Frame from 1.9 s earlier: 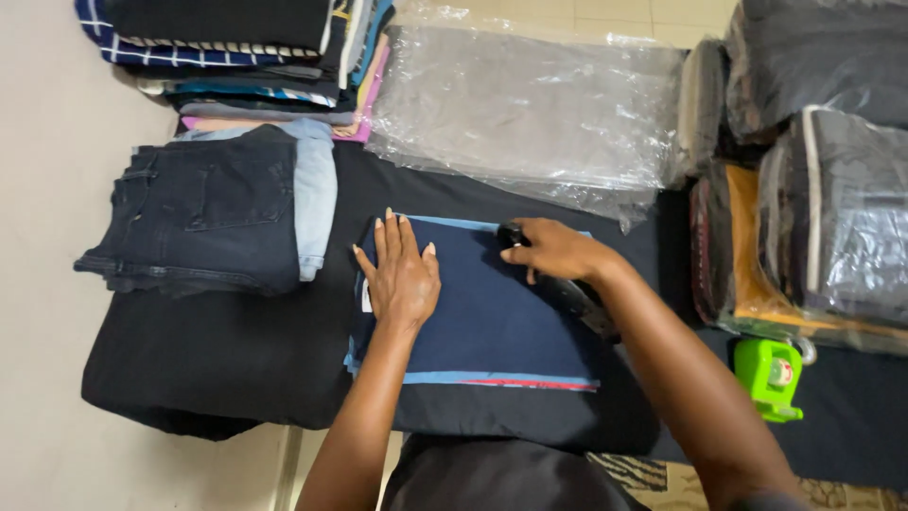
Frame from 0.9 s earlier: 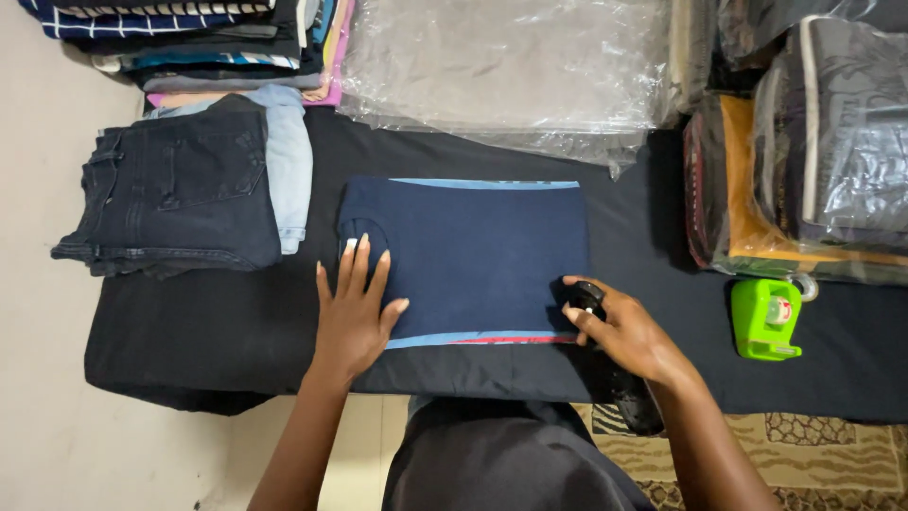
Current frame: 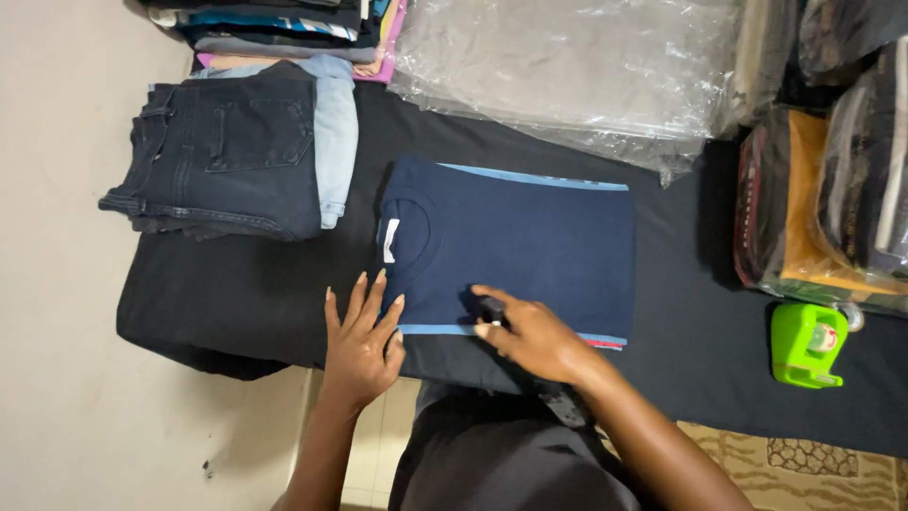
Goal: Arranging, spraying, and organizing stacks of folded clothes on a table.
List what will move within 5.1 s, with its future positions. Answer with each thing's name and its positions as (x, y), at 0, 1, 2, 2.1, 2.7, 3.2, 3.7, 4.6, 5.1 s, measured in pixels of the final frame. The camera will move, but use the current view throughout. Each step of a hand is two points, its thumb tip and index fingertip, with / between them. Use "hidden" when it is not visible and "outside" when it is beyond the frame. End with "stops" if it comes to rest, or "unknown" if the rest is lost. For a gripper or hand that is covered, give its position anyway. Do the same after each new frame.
black spray bottle: (538, 369) (656, 334) (670, 352) (691, 321) (765, 142) (756, 156) stops
left hand: (396, 336)/(398, 302) (613, 278)/(603, 211) (649, 300)/(636, 206) (650, 297)/(641, 210) (655, 345)/(658, 252) (616, 276)/(606, 214) (481, 216)/(449, 176) (437, 190)/(415, 153) outside/(374, 7)
right hand: (480, 329)/(477, 288) (645, 271)/(653, 238) (687, 270)/(666, 262) (703, 244)/(700, 228) (817, 95)/(907, 60) (661, 221)/(697, 181) (590, 256)/(613, 218) (619, 196)/(651, 155) (438, 0)/outside

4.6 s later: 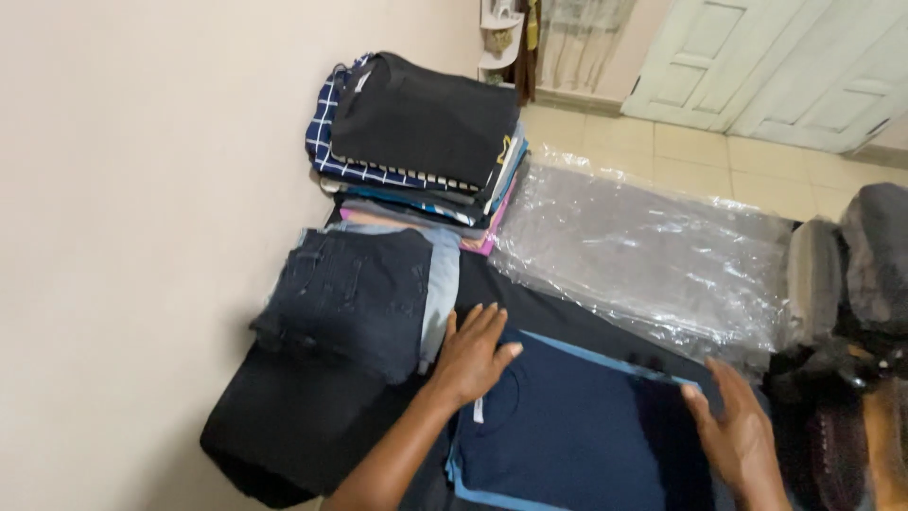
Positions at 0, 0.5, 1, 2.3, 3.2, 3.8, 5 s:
folded black T-shirt: (423, 122) (423, 122) (419, 113) (426, 109) (544, 404) (605, 431) (611, 425)
left hand: (517, 349)/(500, 311) (476, 183)/(485, 194) (484, 175)/(490, 191) (421, 121)/(453, 108) (484, 361)/(494, 350) (498, 330)/(543, 340) (516, 346)/(510, 311)
right hand: (690, 388)/(719, 356) (547, 206)/(546, 201) (500, 140)/(500, 141) (478, 114)/(493, 83) (637, 453)/(646, 390) (697, 490)/(703, 422) (714, 507)/(710, 441)

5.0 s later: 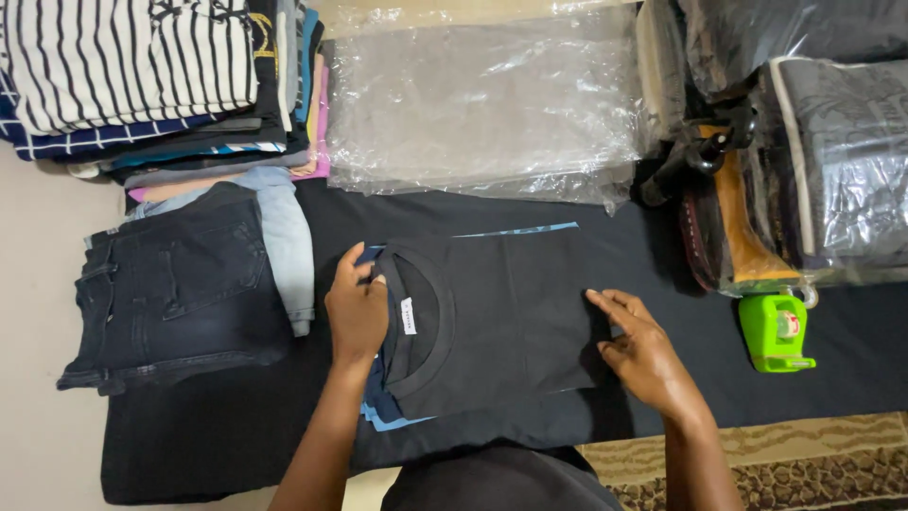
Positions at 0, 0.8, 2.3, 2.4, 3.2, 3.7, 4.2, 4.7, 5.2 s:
left hand: (378, 281)/(360, 245) (473, 277)/(443, 243) (388, 419)/(392, 390) (391, 402)/(397, 368) (456, 269)/(431, 243) (450, 272)/(427, 248) (435, 321)/(412, 292) (447, 380)/(418, 341) (462, 310)/(441, 274)
right hand: (603, 350)/(587, 292) (548, 272)/(573, 235) (630, 384)/(625, 378) (630, 367)/(622, 353) (556, 265)/(568, 231) (517, 356)/(529, 300) (547, 368)/(565, 305) (508, 376)/(510, 318) (496, 341)/(503, 276)

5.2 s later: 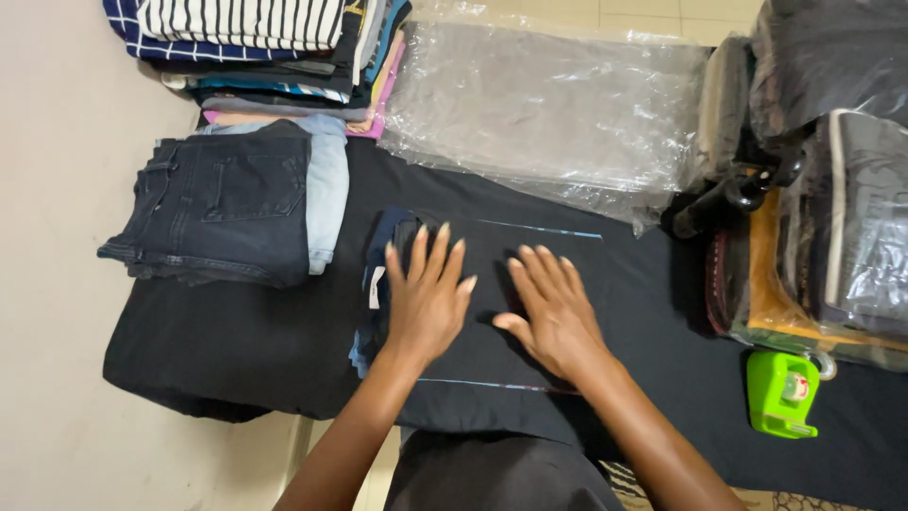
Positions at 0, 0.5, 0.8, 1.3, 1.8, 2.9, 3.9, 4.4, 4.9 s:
black spray bottle: (717, 206) (717, 206) (717, 206) (717, 206) (730, 192) (630, 283) (635, 380) (580, 367) (518, 353)
left hand: (470, 282)/(459, 244) (455, 246)/(435, 221) (459, 247)/(435, 221) (460, 247)/(433, 221) (441, 242)/(406, 215) (432, 240)/(404, 217) (433, 239)/(404, 211) (392, 349)/(362, 315) (380, 363)/(367, 371)
right hand: (496, 319)/(517, 260) (522, 291)/(550, 247) (557, 290)/(583, 251) (732, 192)/(826, 171) (751, 166)/(786, 138) (559, 264)/(568, 237) (560, 362)/(566, 339) (496, 365)/(495, 336) (423, 362)/(426, 347)

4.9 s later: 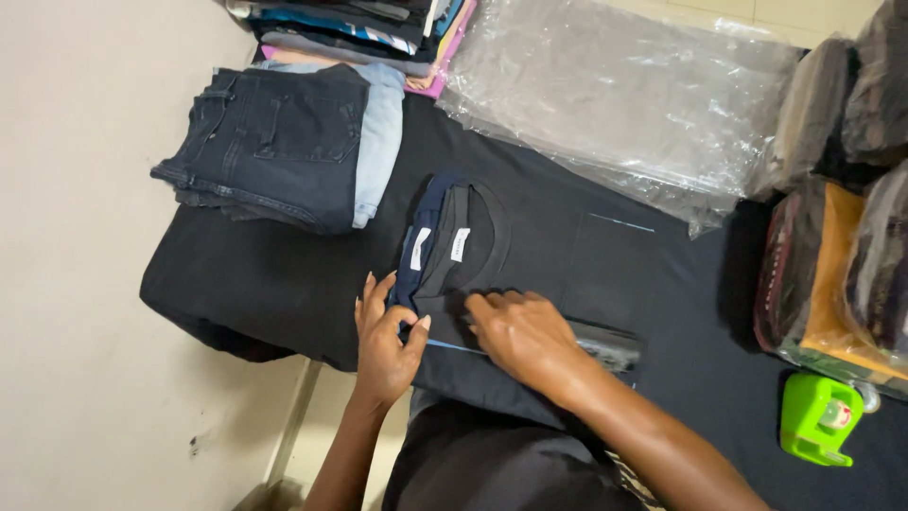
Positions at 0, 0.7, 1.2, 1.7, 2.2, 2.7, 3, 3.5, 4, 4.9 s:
black spray bottle: (567, 335) (587, 265) (591, 267) (678, 330) (719, 391) (719, 387) (817, 268) (832, 218) (795, 224) (795, 224)
left hand: (426, 322)/(412, 328) (451, 274)/(432, 265) (464, 249)/(451, 254) (526, 255)/(523, 224) (630, 323)/(640, 269) (666, 360)/(676, 289) (671, 364)/(675, 293) (675, 365)/(679, 294) (655, 337)/(660, 278) (511, 253)/(496, 211)
right hand: (476, 327)/(481, 313) (499, 247)/(512, 225) (510, 246)/(521, 223) (601, 297)/(609, 269) (672, 346)/(682, 319) (719, 330)/(733, 310) (866, 224)/(897, 210) (894, 187)/outside (700, 277)/(735, 245) (693, 256)/(680, 247)

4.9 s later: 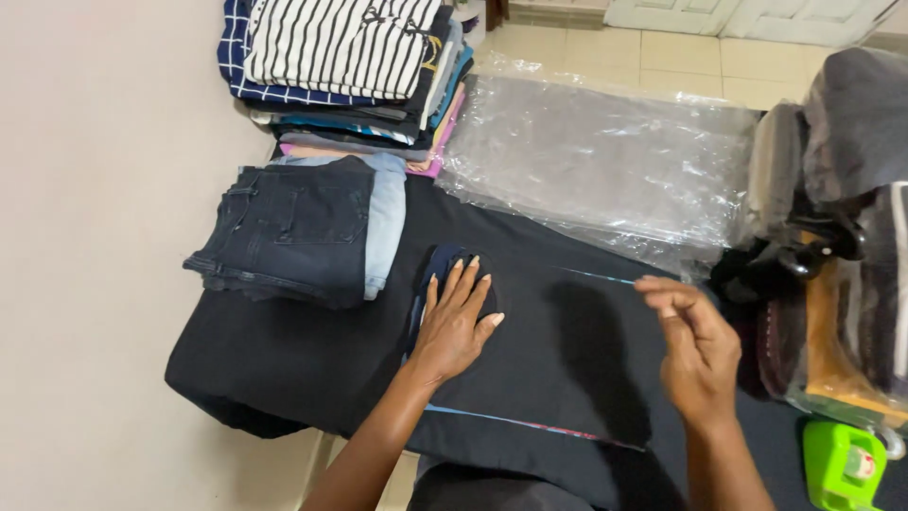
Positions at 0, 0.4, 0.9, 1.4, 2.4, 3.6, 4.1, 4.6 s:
folded white top with black stripes: (342, 40) (342, 40) (342, 40) (342, 40) (342, 23) (478, 271) (503, 328) (549, 341)
left hand: (500, 317)/(483, 278) (465, 309)/(452, 275) (464, 315)/(456, 280) (413, 227)/(409, 203) (368, 96)/(372, 69) (374, 172)/(409, 156) (425, 301)/(460, 299) (459, 259)/(493, 258)
right hand: (665, 311)/(653, 303) (472, 360)/(470, 347) (405, 191)/(405, 173) (436, 80)/(440, 86) outside/(406, 9) (549, 298)/(561, 263) (581, 354)/(600, 305) (645, 367)/(650, 326)

